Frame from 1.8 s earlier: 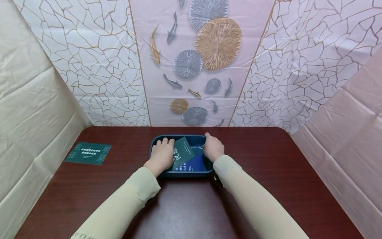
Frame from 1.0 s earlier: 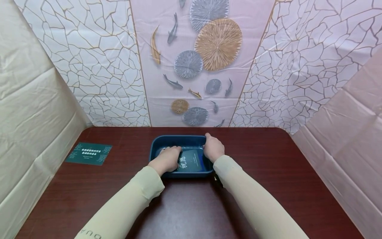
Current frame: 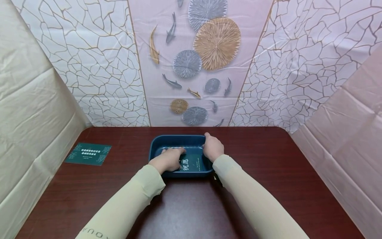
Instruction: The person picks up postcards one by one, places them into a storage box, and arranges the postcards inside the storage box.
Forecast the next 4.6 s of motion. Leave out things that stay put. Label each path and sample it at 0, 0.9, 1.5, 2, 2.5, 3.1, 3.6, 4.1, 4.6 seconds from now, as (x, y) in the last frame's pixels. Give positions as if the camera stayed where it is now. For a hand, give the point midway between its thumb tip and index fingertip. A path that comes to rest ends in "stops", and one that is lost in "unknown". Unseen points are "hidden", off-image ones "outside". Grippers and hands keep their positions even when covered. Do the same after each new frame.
green postcard with two lines of white text: (88, 153) (88, 153) (87, 153) (90, 156) (97, 157) (93, 158) (93, 158) (92, 159) (95, 168)
left hand: (188, 158) (119, 142) (103, 151) (106, 154) (103, 157) (99, 158) (97, 158) (99, 157) (101, 162)

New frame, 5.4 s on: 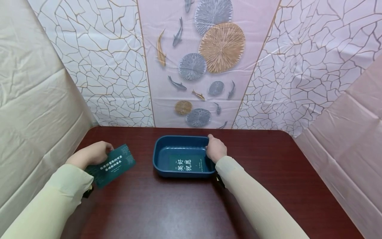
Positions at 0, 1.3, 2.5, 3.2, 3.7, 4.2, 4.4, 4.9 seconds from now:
green postcard with two lines of white text: (111, 166) (165, 136) (175, 152) (181, 153) (184, 160) (186, 163) stops
left hand: (114, 155) (163, 130) (178, 145) (182, 147) (186, 154) (188, 157) (189, 157) (189, 154)

